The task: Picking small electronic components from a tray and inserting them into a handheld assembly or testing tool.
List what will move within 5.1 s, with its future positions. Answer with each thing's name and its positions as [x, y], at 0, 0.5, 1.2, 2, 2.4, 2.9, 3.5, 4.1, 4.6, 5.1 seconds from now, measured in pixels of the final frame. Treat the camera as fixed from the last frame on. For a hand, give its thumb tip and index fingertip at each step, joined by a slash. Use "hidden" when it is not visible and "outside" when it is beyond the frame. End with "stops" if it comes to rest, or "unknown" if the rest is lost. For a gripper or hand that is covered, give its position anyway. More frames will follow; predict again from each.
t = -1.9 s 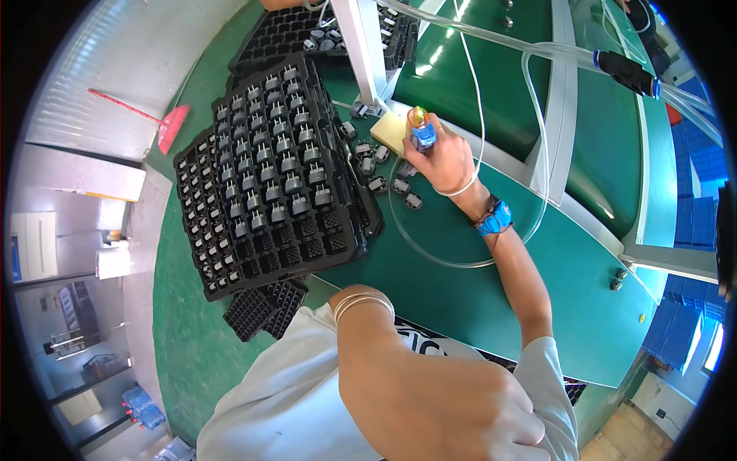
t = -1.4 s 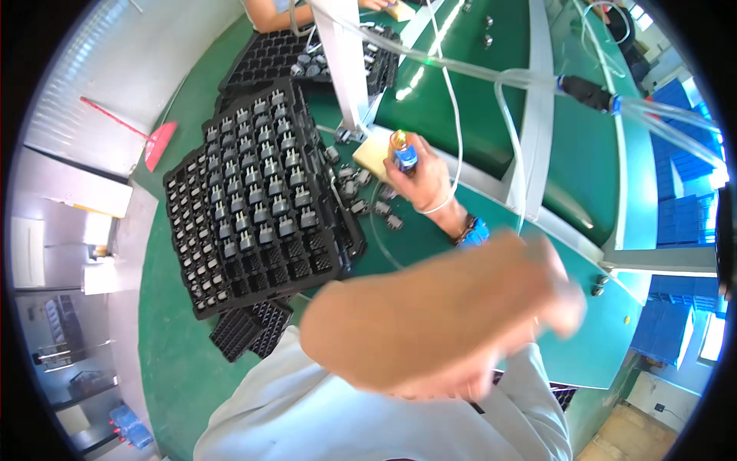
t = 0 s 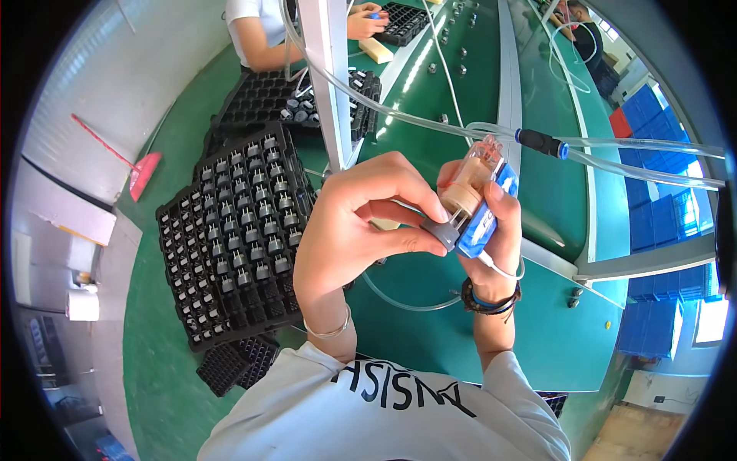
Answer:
blue and tan handheld tester with cable: [478, 198] [482, 202] [419, 245] [411, 281] [402, 267] [385, 191] [391, 177] [419, 163] [372, 260] [399, 199]
dark gray two-pin plug adapter: [441, 233] [460, 226] [398, 318] [386, 348] [373, 306] hidden hidden [437, 158] stops
dark gray two-pin plug adapter: [301, 257] [301, 257] [301, 257] [301, 257] [301, 257] [301, 258] [299, 271] [325, 296] [351, 298] [386, 224]
left hand: [438, 247]/[440, 211] [445, 253]/[441, 221] [392, 299]/[379, 272] [391, 329]/[375, 308] [372, 318]/[350, 287] [303, 264]/[302, 250] [288, 266]/[295, 257] [326, 297]/[316, 280] [352, 301]/[343, 286] [282, 267]/[277, 250]
right hand: [499, 180]/[457, 156] [503, 190]/[455, 176] [429, 227]/[391, 218] [411, 275]/[379, 269] [410, 254]/[387, 243] [379, 206]/[383, 183] [382, 181]/[391, 164] [412, 155]/[410, 150] [369, 250]/[350, 250] [390, 205]/[389, 187]

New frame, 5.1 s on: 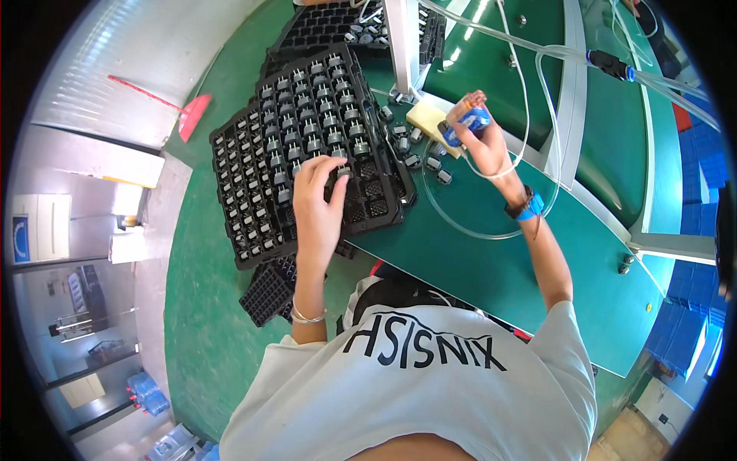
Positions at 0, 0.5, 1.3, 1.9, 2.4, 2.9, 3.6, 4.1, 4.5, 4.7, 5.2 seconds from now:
blue and tan handheld tester with cable: [465, 120] [451, 117] [510, 62] [433, 177] [449, 113] [453, 108] [476, 86] [426, 179] [451, 113] stops
dark gray two-pin plug adapter: [454, 139] hidden hidden [509, 57] stops
dark gray two-pin plug adapter: [343, 171] [339, 173] [366, 197] [407, 205] hidden hidden [501, 61] stops
dark gray two-pin plug adapter: [321, 182] [321, 182] [321, 182] [321, 182] [320, 182] [318, 178] [376, 196] [398, 208] hidden hidden hidden
left hand: [343, 179]/[339, 160] [335, 178]/[333, 167] [364, 205]/[354, 183] [402, 211]/[384, 179] [320, 189]/[318, 176] [313, 182]/[314, 170] [380, 210]/[370, 188] [400, 214]/[382, 182] [299, 198]/[298, 183] [301, 194]/[300, 182] [297, 190]/[296, 178]
right hand: [457, 125]/[455, 109] [440, 129]/[449, 104] [495, 65]/[507, 58] [434, 161]/[413, 156] [438, 126]/[447, 105] [441, 112]/[452, 97] [468, 81]/[462, 80] [428, 164]/[406, 159] [442, 120]/[447, 102] [442, 127]/[447, 105] [437, 129]/[447, 102]

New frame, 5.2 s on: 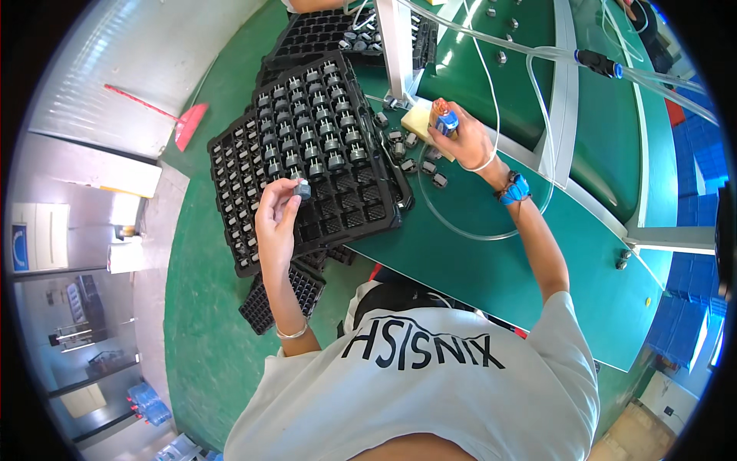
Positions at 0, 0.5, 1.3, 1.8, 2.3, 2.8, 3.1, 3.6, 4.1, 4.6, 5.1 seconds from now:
blue and tan handheld tester with cable: [444, 119] [446, 120] [500, 65] [481, 103] [446, 173] [448, 164] [452, 119] [447, 119] [504, 67] [444, 135] [440, 182]
dark gray two-pin plug adapter: [302, 190] [315, 190] [331, 205] [361, 209] [414, 212] [423, 184] hidden hidden hidden [502, 71] [502, 71]
dark gray two-pin plug adapter: [282, 203] [282, 203] [282, 203] [282, 203] [282, 203] [282, 203] [280, 203] [277, 202] [290, 203] [404, 196] [421, 209]
left hand: [297, 196]/[295, 184] [310, 195]/[308, 182] [319, 207]/[326, 193] [355, 210]/[357, 192] [411, 215]/[407, 195] [405, 207]/[389, 178] [302, 189]/[298, 176] [278, 207]/[275, 194] [285, 207]/[283, 192] [402, 208]/[396, 184] [417, 219]/[411, 196]
right hand: [433, 134]/[442, 107] [434, 134]/[445, 113] [489, 66]/[501, 58] [485, 85]/[475, 96] [449, 162]/[425, 162] [449, 152]/[437, 147] [444, 128]/[451, 110] [432, 136]/[446, 108] [492, 70]/[504, 67] [450, 115]/[429, 113] [437, 172]/[416, 172]

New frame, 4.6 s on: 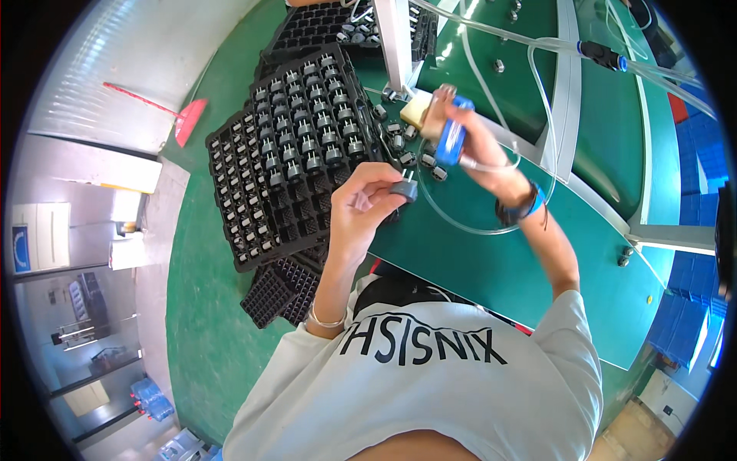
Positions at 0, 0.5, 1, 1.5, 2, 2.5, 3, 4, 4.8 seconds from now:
blue and tan handheld tester with cable: [447, 127] [442, 175] [448, 113] [448, 110] [504, 54] [434, 161] [443, 166] [451, 111] [512, 57]
dark gray two-pin plug adapter: [404, 189] [421, 203] hidden hidden hidden [518, 19] stops
dark gray two-pin plug adapter: [356, 148] [356, 148] [356, 144] [362, 150] [369, 192] [419, 185] [423, 190] hidden hidden
dark gray two-pin plug adapter: [334, 156] [334, 156] [334, 156] [334, 156] [334, 156] [334, 156] [334, 156] [329, 152] [325, 182]
left hand: [402, 201]/[396, 176] [418, 213]/[411, 189] [356, 154]/[357, 140] [353, 152]/[354, 138] [363, 196]/[363, 176] [412, 199]/[407, 176] [420, 202]/[416, 179] [328, 160]/[325, 149] [321, 186]/[318, 169]
right hand: [452, 106]/[431, 104] [438, 165]/[417, 164] [440, 122]/[446, 98] [436, 114]/[448, 99] [492, 57]/[503, 51] [438, 141]/[414, 144] [445, 150]/[420, 153] [438, 125]/[450, 96] [501, 57]/[513, 49]

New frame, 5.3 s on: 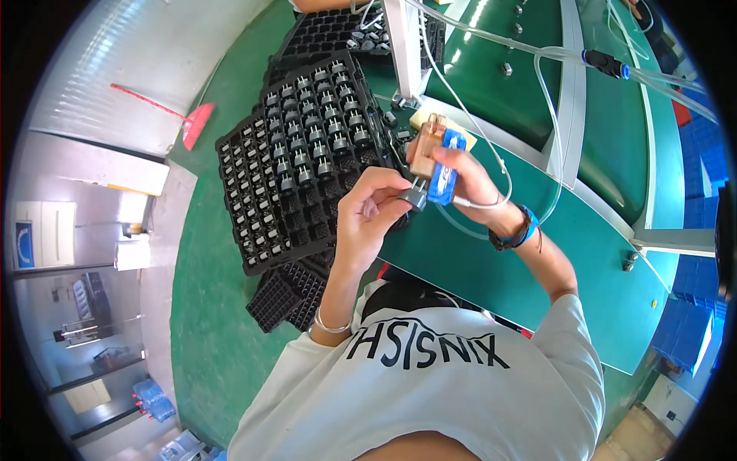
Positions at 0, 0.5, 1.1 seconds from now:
blue and tan handheld tester with cable: [438, 159] [464, 120] [455, 120]
dark gray two-pin plug adapter: [415, 197] [452, 141] hidden
left hand: [409, 206]/[404, 186] [348, 176]/[342, 155] [320, 172]/[318, 163]
right hand: [439, 148]/[410, 146] [458, 125]/[453, 113] [440, 132]/[452, 105]

